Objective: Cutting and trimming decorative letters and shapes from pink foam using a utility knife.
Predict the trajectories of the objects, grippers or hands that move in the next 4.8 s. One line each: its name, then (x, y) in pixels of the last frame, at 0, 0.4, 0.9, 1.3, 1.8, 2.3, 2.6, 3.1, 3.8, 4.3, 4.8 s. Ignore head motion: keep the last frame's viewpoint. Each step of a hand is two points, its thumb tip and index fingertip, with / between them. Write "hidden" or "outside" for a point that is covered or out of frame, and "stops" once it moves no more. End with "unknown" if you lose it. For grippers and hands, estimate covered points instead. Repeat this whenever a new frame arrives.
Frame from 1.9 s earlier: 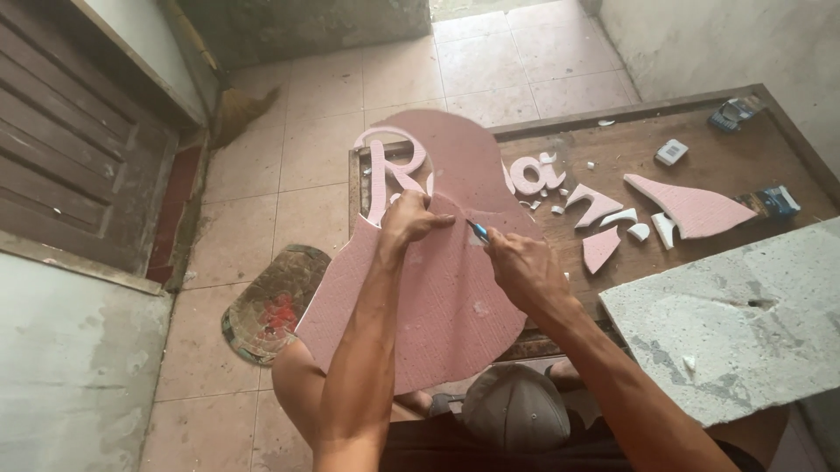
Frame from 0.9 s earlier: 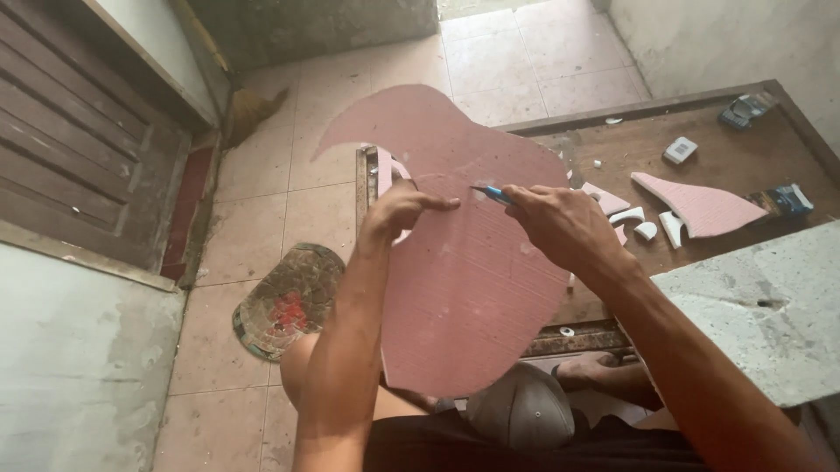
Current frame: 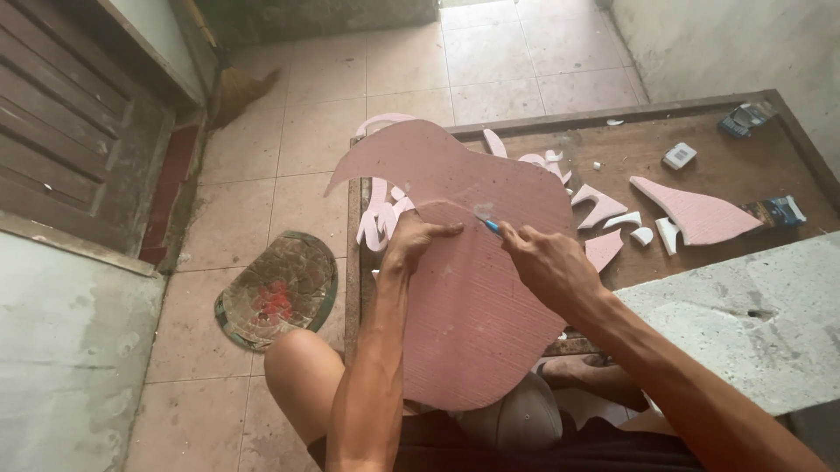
blue utility knife: (492, 226) (494, 229) (505, 234) (512, 243) (515, 244) (520, 261) (523, 271) (526, 289) (519, 219) (523, 254) (522, 288)
large pink foam sheet: (475, 256) (480, 258) (486, 255) (490, 252) (491, 250) (491, 252) (493, 252) (493, 242) (450, 181) (442, 193) (437, 196)
left hand: (460, 239)/(446, 219) (467, 237)/(450, 216) (470, 233)/(452, 219) (466, 230)/(447, 216) (468, 227)/(450, 214) (464, 231)/(448, 218) (470, 229)/(449, 216) (459, 214)/(452, 212) (463, 230)/(436, 231) (448, 242)/(426, 238) (448, 250)/(426, 235)
right hand: (516, 246)/(501, 225) (513, 248)/(505, 229) (513, 256)/(511, 232) (521, 268)/(520, 242) (523, 272)/(523, 245) (526, 291)/(528, 267) (524, 301)/(531, 274) (524, 320)/(536, 296) (532, 247)/(528, 221) (532, 282)/(532, 255) (526, 321)/(528, 300)

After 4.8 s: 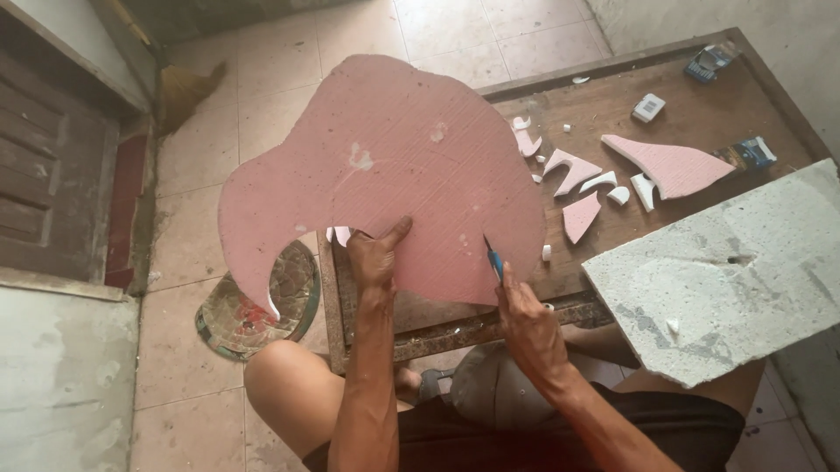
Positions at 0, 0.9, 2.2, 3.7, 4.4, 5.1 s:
blue utility knife: (496, 262) (516, 250) (647, 157) (534, 241) (521, 238) (700, 249)
large pink foam sheet: (396, 180) (401, 139) (511, 200) (416, 166) (412, 153) (446, 126)
left hand: (416, 234)/(393, 221) (414, 190)/(404, 195) (472, 220)/(461, 208) (422, 223)/(409, 214) (420, 210)/(411, 208) (444, 200)/(441, 195)
right hand: (504, 295)/(503, 273) (512, 285)/(530, 253) (616, 177)/(606, 180) (540, 266)/(539, 233) (525, 262)/(530, 234) (670, 269)/(680, 293)

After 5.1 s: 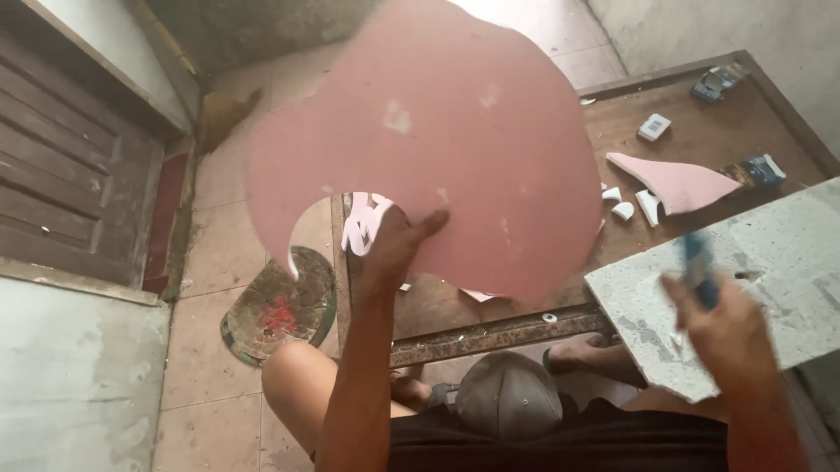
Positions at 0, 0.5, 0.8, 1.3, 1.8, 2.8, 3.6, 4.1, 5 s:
blue utility knife: (698, 266) (658, 181) (661, 192) (659, 203) (656, 208) (509, 173) (520, 175) (621, 129) (595, 146)
large pink foam sheet: (446, 151) (505, 223) (508, 228) (507, 235) (508, 237) (495, 215) (490, 209) (484, 212) (495, 241)
left hand: (445, 218)/(443, 214) (463, 268)/(459, 243) (458, 239)/(463, 232) (461, 245)/(463, 229) (458, 247)/(457, 244) (481, 247)/(472, 241) (475, 244)/(470, 232) (467, 250)/(462, 230) (454, 263)/(447, 231)
right hand: (669, 285)/(681, 310) (616, 185)/(630, 197) (627, 194)/(638, 199) (622, 206)/(637, 212) (627, 210)/(636, 218) (526, 181)/(525, 165) (546, 184)/(537, 157) (587, 140)/(605, 146) (558, 168)/(579, 163)

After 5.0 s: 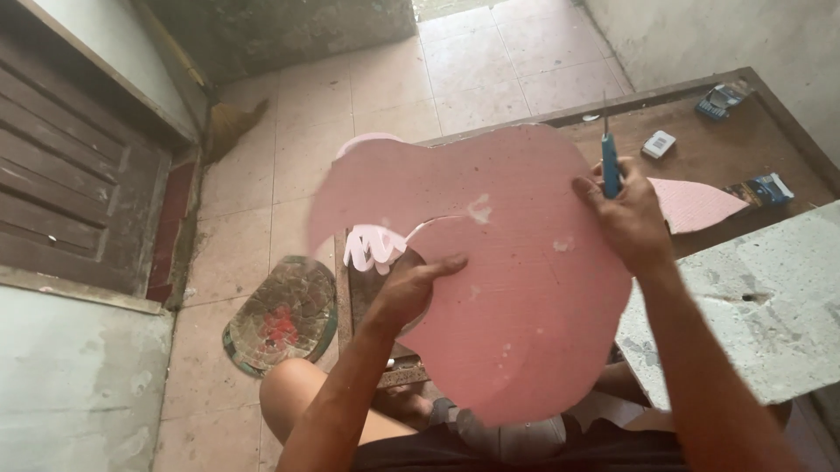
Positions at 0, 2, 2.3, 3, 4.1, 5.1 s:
blue utility knife: (610, 164) hidden (722, 246) (481, 219) (461, 208) (474, 213)
large pink foam sheet: (505, 256) hidden (776, 202) stops
rounded pink foam cutout: hidden (410, 246) (422, 274) (437, 277) stops
left hand: (464, 278)/(456, 244) (357, 205)/(363, 206) (403, 226)/(402, 213) (430, 230)/(423, 213) (432, 226)/(429, 217) (431, 223)/(425, 213)

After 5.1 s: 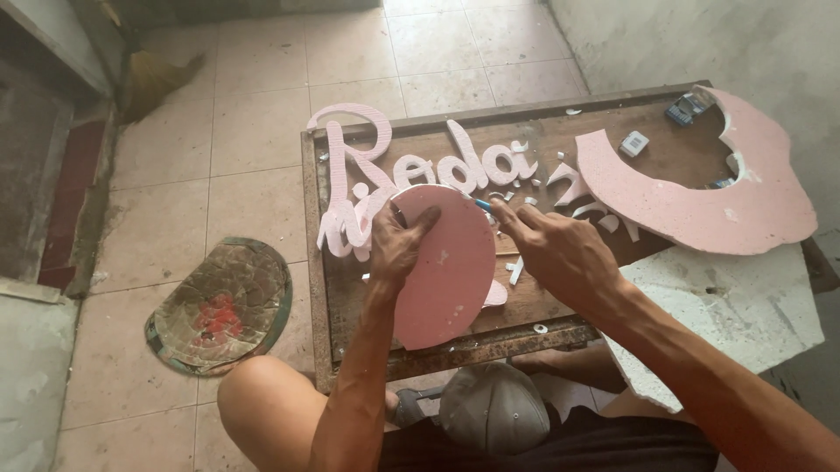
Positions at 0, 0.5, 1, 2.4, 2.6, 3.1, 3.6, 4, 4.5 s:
blue utility knife: (484, 206) (491, 212) (494, 211) (500, 250) (504, 238) (489, 233) (481, 230) (478, 233) (516, 233)
rounded pink foam cutout: (444, 266) (444, 267) (443, 264) (433, 267) (433, 267) (428, 264) stops
left hand: (441, 213)/(429, 203) (443, 213)/(431, 203) (444, 213)/(432, 201) (427, 209)/(409, 196) (423, 210)/(405, 197) (416, 206)/(397, 197) (415, 207)/(396, 197) (410, 207)/(391, 197) (398, 205)/(385, 198)
right hand: (529, 226)/(496, 197) (524, 232)/(501, 205) (519, 239)/(503, 211) (511, 274)/(509, 247) (514, 261)/(514, 236) (496, 255)/(496, 229) (493, 253)/(492, 229) (490, 260)/(488, 234) (504, 247)/(507, 243)

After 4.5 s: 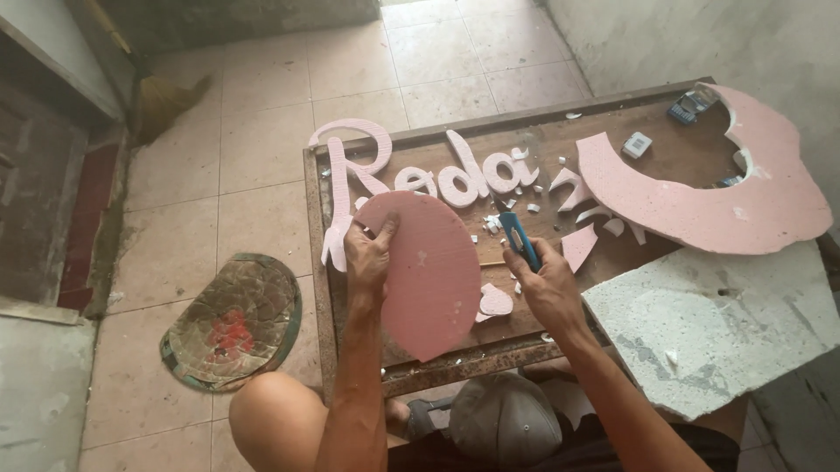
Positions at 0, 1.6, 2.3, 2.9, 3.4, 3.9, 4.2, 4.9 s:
blue utility knife: (518, 239) (598, 227) (565, 256) (572, 260) (569, 272) (568, 274) (568, 275) (556, 284)
rounded pink foam cutout: (428, 273) (520, 252) (498, 222) (473, 292) (473, 284) (470, 289) (468, 285) (456, 280)
right hand: (506, 253)/(509, 249) (576, 242)/(575, 229) (553, 260)/(559, 252) (557, 275)/(555, 260) (546, 290)/(552, 273) (542, 294)/(549, 275) (538, 294)/(545, 275) (535, 300)/(540, 276)

